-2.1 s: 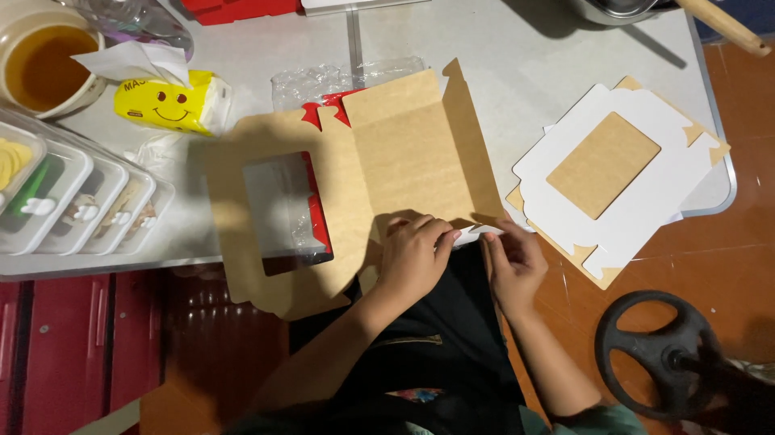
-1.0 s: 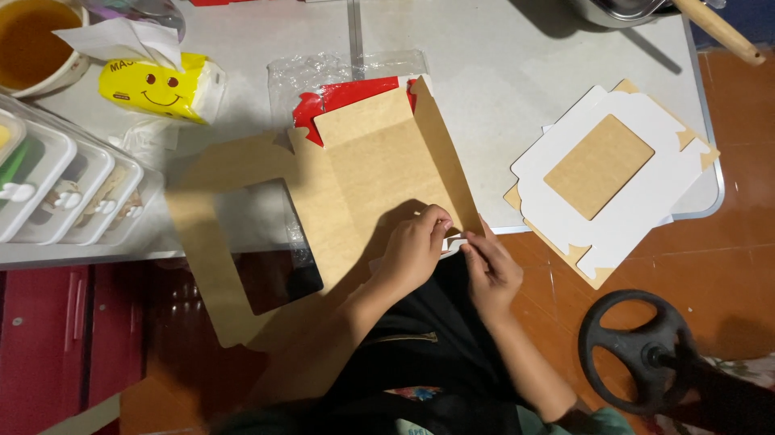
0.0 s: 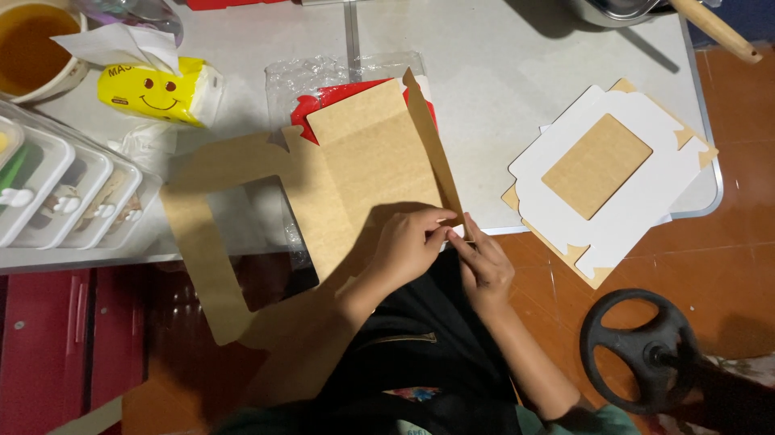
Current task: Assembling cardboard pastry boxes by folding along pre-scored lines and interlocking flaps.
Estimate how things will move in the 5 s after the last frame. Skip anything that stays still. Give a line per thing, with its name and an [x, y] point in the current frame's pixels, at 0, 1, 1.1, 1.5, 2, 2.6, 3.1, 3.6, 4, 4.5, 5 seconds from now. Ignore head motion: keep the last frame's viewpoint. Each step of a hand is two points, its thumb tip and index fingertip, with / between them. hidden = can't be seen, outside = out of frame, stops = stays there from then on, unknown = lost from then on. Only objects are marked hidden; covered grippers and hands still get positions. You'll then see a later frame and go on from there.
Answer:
white and brown cardboard pastry box with window: [333, 208] [347, 203] [346, 202] [347, 202] [356, 201] [360, 194] [360, 199] [370, 232] [378, 245] [374, 245] [370, 245]
left hand: [445, 229]/[455, 215] [457, 251]/[466, 240] [458, 252]/[466, 249] [464, 256]/[474, 253] [474, 259]/[478, 265] [472, 262]/[482, 269] [471, 290]/[469, 297] [481, 320]/[466, 315] [466, 187]/[476, 158] [459, 229]/[468, 221] [456, 230]/[465, 222]
right hand: [461, 244]/[450, 234] [466, 250]/[477, 219] [468, 254]/[476, 222] [473, 255]/[474, 236] [484, 264]/[481, 243] [479, 262]/[481, 263] [506, 227]/[505, 200] [501, 186]/[500, 157] [532, 198]/[520, 177] [534, 216]/[513, 196] [530, 217]/[513, 201]

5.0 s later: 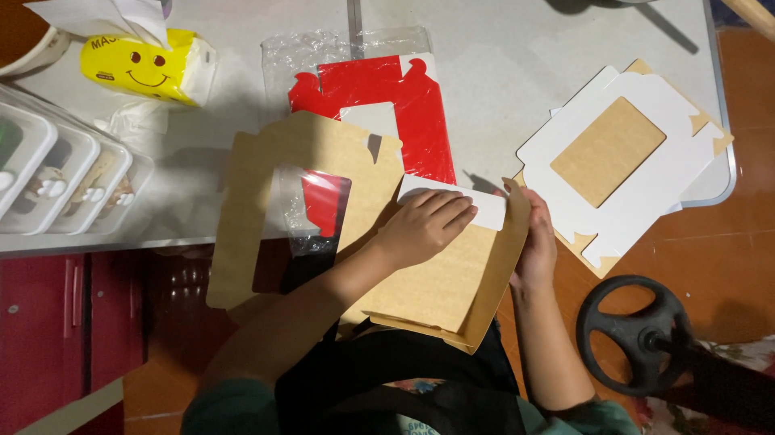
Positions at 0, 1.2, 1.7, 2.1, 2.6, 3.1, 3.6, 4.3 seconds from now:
white and brown cardboard pastry box with window: [373, 232] [366, 233] [364, 231] [362, 229] [362, 229] [385, 220] [478, 155] [489, 117]
left hand: [463, 218]/[472, 210] [466, 199]/[456, 214] [470, 194]/[461, 216] [471, 195]/[464, 217] [474, 182]/[465, 188] [479, 118]/[493, 112] [341, 34]/outside [422, 179]/[402, 155]
right hand: [539, 206]/[522, 189] [501, 206]/[499, 210] [502, 209]/[503, 213] [494, 203]/[498, 205] [494, 187]/[491, 180] [541, 145]/[483, 132] [539, 171]/[512, 133] [587, 144]/[542, 121]

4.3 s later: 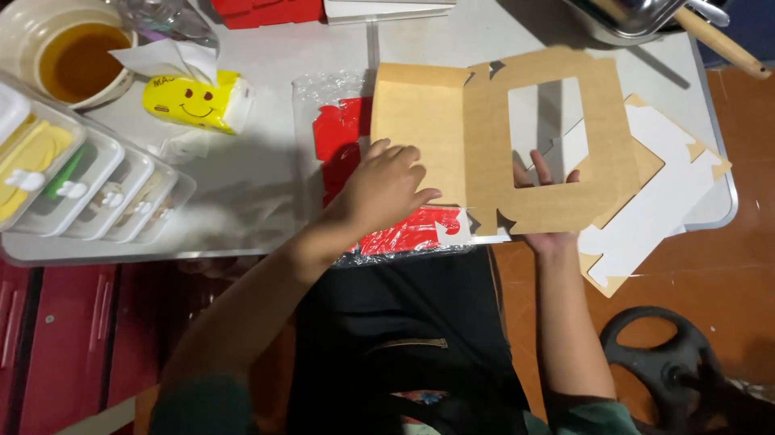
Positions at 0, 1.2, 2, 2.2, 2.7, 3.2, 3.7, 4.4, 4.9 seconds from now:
white and brown cardboard pastry box with window: [490, 145] [481, 137] [460, 151] [443, 148] [429, 143] [443, 149] [427, 141] stops
left hand: [430, 199]/[412, 178] [410, 226]/[403, 232] [436, 233]/[439, 229] [429, 230]/[436, 227] [394, 216]/[394, 225] [401, 213]/[400, 213] [397, 214]/[398, 207] [416, 215]/[413, 211] [415, 220]/[413, 216]
right hand: [583, 169]/[541, 149] [457, 139]/[454, 121] [588, 181]/[558, 179] [484, 206]/[479, 194] [437, 238]/[445, 217] [441, 221]/[460, 226] [427, 226]/[441, 218] [438, 210]/[438, 208] [447, 215]/[445, 211]

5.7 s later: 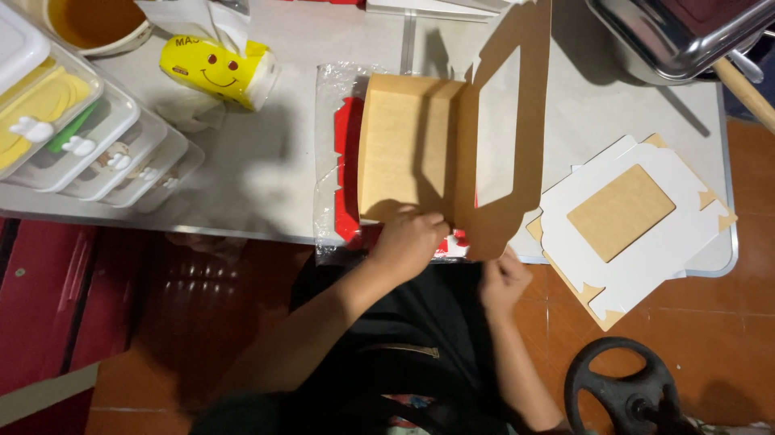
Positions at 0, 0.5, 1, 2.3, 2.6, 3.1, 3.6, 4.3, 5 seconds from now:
white and brown cardboard pastry box with window: [458, 151] [493, 227] [445, 205] [447, 238] [443, 260] [451, 267] [455, 273] [450, 276] [445, 276]
left hand: [442, 234]/[438, 240] [451, 299]/[444, 304] [359, 217]/[354, 230] [519, 203]/[507, 225] [515, 231]/[511, 239] [502, 237]/[512, 243] [520, 239]/[524, 258] [513, 238]/[526, 258] [523, 246]/[526, 238]
right hand: [484, 253]/[476, 255] [538, 155]/[528, 140] [548, 183]/[530, 168] [560, 232]/[529, 209] [522, 236]/[530, 213] [521, 271]/[531, 256] [527, 285]/[541, 265] [521, 275]/[536, 264] [518, 267]/[531, 240]

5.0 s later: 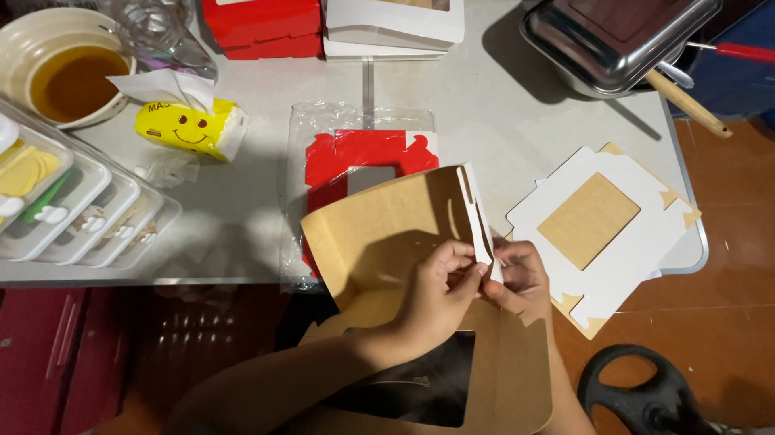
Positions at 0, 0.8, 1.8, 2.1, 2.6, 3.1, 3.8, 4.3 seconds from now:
white and brown cardboard pastry box with window: [418, 302] [403, 304] [404, 301] [400, 303] [404, 307] stops
left hand: [486, 264]/[489, 256] [468, 275]/[466, 278] [464, 302]/[464, 300] [461, 311]/[456, 325] [462, 336]/[457, 358] [461, 342]/[451, 364] [462, 365]/[438, 370] [465, 362]/[431, 367]
right hand: [487, 285]/[497, 258] [475, 268]/[480, 274] [475, 321]/[495, 271] [468, 324]/[491, 278] [469, 355]/[474, 318] [470, 364]/[479, 326] [489, 354]/[489, 341] [523, 320]/[513, 338]

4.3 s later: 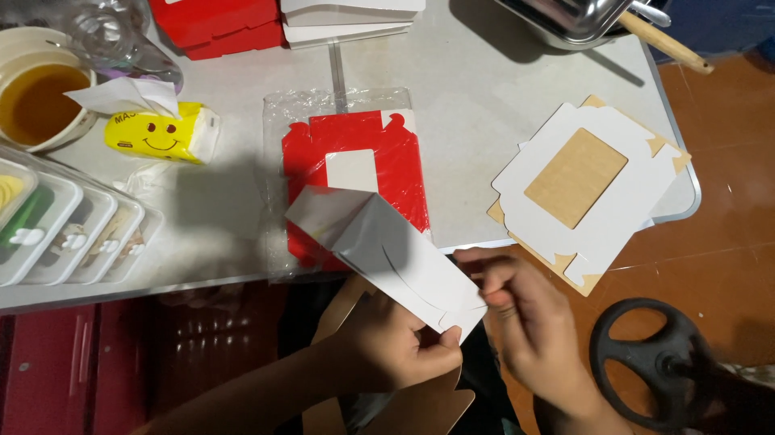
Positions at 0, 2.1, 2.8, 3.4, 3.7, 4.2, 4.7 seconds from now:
white and brown cardboard pastry box with window: [387, 288] [434, 217] [401, 232] [394, 238] [379, 258] [381, 266] [380, 254]
left hand: [447, 334]/[413, 342] [441, 271]/[443, 221] [460, 297]/[455, 236] [433, 358]/[443, 326] [375, 367]/[403, 336] [379, 231]/[373, 194] [346, 201]/[345, 206]
right hand: [498, 286]/[490, 304] [457, 236]/[452, 215] [450, 214]/[440, 209] [434, 209]/[422, 209] [400, 216]/[390, 181] [385, 238]/[372, 195] [384, 196]/[378, 191]

